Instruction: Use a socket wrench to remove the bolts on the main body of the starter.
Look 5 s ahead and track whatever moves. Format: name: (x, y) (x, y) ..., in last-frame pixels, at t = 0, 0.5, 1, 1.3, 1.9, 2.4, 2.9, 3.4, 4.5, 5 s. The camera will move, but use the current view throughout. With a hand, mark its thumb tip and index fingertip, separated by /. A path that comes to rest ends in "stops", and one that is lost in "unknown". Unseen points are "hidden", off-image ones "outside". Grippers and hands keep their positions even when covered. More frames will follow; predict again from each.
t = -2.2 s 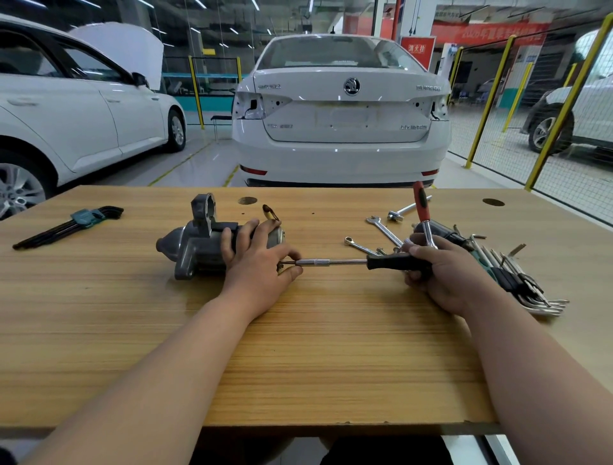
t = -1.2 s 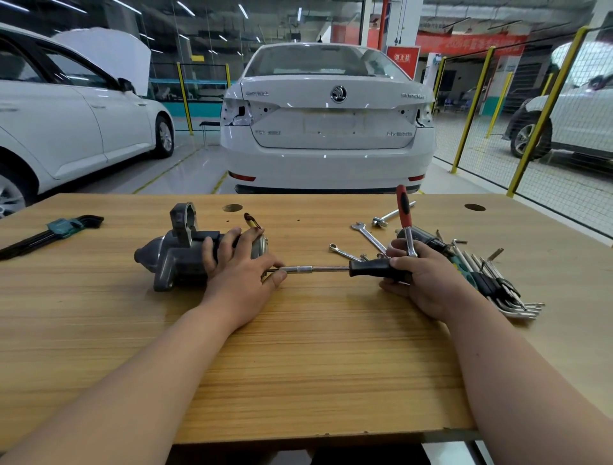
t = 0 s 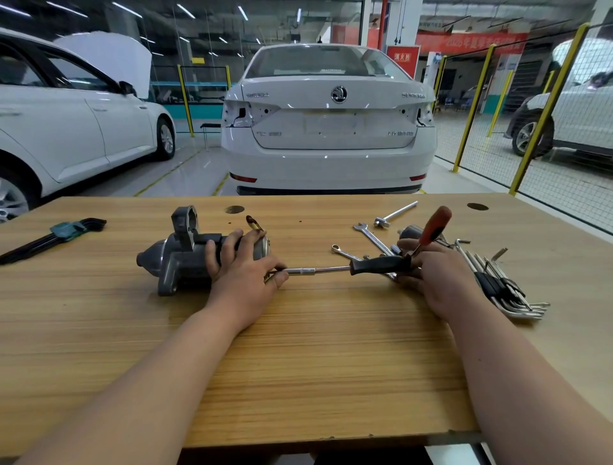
right hand: (410, 264)/(396, 245) (405, 250)/(398, 260) (410, 265)/(396, 250) (405, 250)/(399, 254) (408, 260)/(395, 248) (406, 251)/(396, 254) (401, 253)/(397, 258) (407, 265)/(394, 249) (410, 272)/(391, 251) (405, 251)/(400, 257)

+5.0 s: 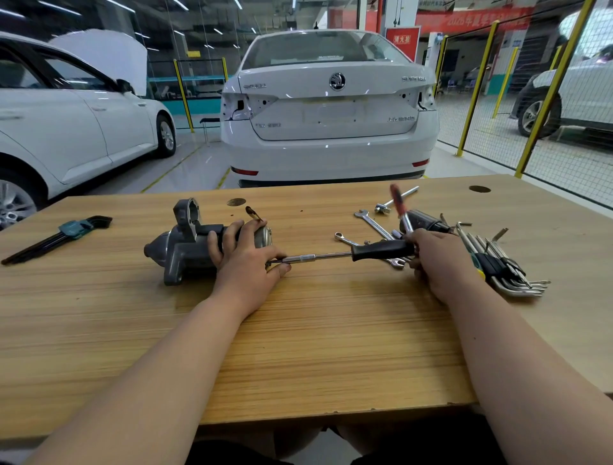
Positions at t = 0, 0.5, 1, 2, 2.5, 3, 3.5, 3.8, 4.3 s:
red-handled socket wrench with black extension: (381, 250) (381, 252) (380, 251) (381, 252) (382, 252) (381, 253) (382, 253) (382, 254) (379, 263)
right hand: (406, 235)/(400, 241) (406, 241)/(398, 233) (409, 243)/(399, 236) (410, 254)/(395, 237) (402, 227)/(391, 241) (410, 250)/(395, 235) (403, 230)/(398, 240) (404, 231)/(402, 251) (406, 246)/(397, 250)

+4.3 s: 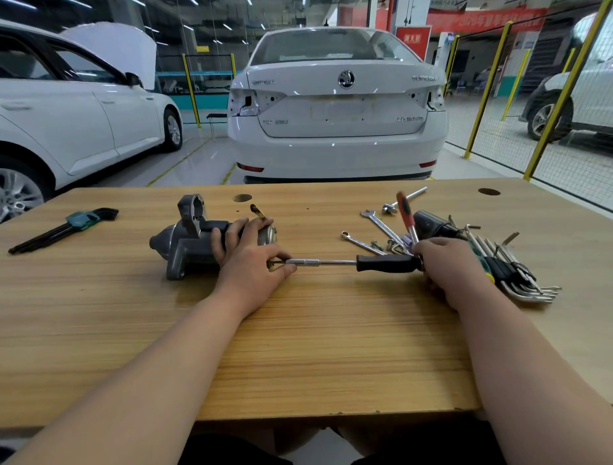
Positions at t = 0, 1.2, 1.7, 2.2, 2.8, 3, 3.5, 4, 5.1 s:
grey and black starter motor: (211, 244) (213, 242) (227, 242) (224, 239) (220, 232) (225, 232) (232, 232) stops
red-handled socket wrench with black extension: (386, 264) (400, 266) (388, 253) (300, 285) (383, 268) (388, 263) (385, 273) (361, 253) (349, 240)
long thin bolt: hidden (295, 257) (295, 257) (292, 254) (343, 219) (369, 205) (367, 247) (367, 237) (367, 237)
left hand: (296, 262)/(293, 259) (284, 252)/(287, 251) (291, 267)/(287, 261) (296, 256)/(289, 214) (290, 249)/(289, 209) (313, 209)/(301, 201) (360, 282)/(367, 299) (339, 276)/(354, 288) (331, 270)/(348, 272)
right hand: (414, 248)/(404, 251) (420, 228)/(406, 240) (412, 229)/(397, 235) (299, 252)/(304, 258) (376, 231)/(370, 239) (397, 225)/(388, 234) (394, 231)/(386, 222) (419, 221)/(414, 229) (401, 206)/(391, 208)

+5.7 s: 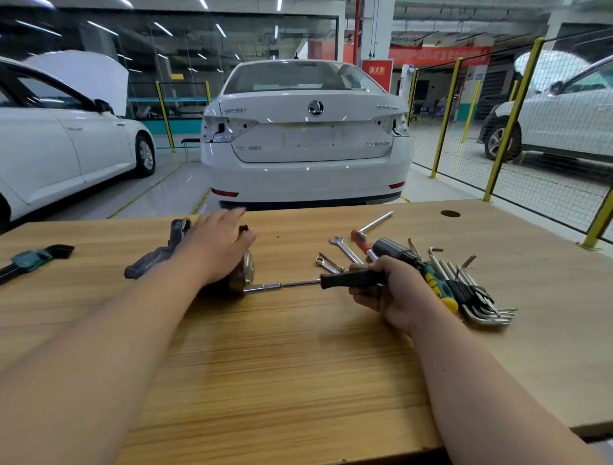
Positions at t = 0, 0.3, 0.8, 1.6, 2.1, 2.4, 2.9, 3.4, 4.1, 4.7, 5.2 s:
grey and black starter motor: (192, 268) (179, 290) (175, 299) (161, 318) (182, 290) (185, 291) (183, 285) (182, 289) (184, 291) (181, 289) (171, 286)
red-handled socket wrench with black extension: (354, 279) (365, 272) (363, 274) (373, 284) (370, 282) (366, 280) (372, 274) (373, 276) (374, 281) (373, 283) (358, 287)
left hand: (255, 228)/(245, 218) (251, 280)/(227, 258) (261, 289)/(231, 281) (252, 324)/(237, 266) (268, 310)/(242, 259) (267, 315)/(246, 258) (275, 300)/(249, 257) (274, 312)/(251, 264) (256, 317)/(259, 259) (266, 303)/(260, 275) (263, 301)/(252, 260)
right hand: (366, 269)/(356, 267) (377, 261)/(371, 255) (377, 268)/(374, 252) (383, 258)/(383, 259) (383, 258)/(383, 260) (381, 255)/(380, 257) (386, 254)/(386, 254) (386, 257)/(384, 259) (387, 262)/(388, 264) (385, 264)/(386, 267) (376, 270)/(364, 284)

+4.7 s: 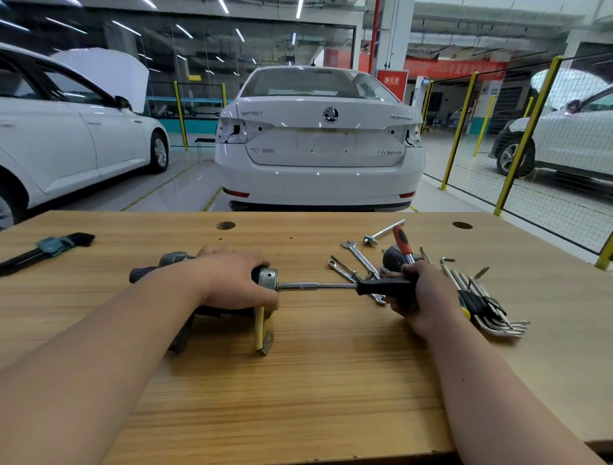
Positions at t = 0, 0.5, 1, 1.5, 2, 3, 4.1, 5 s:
grey and black starter motor: (202, 281) (192, 277) (175, 278) (176, 279) (176, 281) (177, 283) (176, 279) (183, 278)
red-handled socket wrench with black extension: (386, 288) (371, 291) (354, 299) (356, 290) (358, 293) (357, 296) (356, 291) (363, 288)
left hand: (282, 300)/(276, 273) (278, 298)/(269, 258) (261, 296)/(254, 257) (274, 286)/(264, 254) (270, 286)/(268, 274) (269, 283)/(269, 278) (267, 293)/(262, 253) (277, 285)/(271, 273)
right hand: (398, 270)/(399, 273) (389, 276)/(376, 289) (371, 282)/(361, 289) (382, 300)/(367, 281) (388, 280)/(376, 294) (383, 294)/(376, 283) (385, 308)/(376, 282) (386, 299)/(377, 276)

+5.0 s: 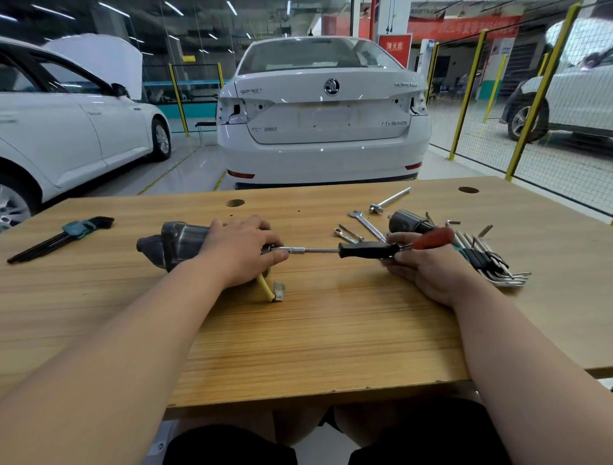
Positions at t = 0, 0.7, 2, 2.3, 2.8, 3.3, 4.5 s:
red-handled socket wrench with black extension: (370, 250) (374, 250) (369, 261) (372, 259) (368, 260) (368, 260) (372, 266)
right hand: (392, 260)/(383, 238) (399, 232)/(392, 249) (396, 254)/(388, 249) (392, 237)/(389, 249) (392, 256)/(385, 249) (406, 264)/(389, 246) (398, 282)/(400, 272)

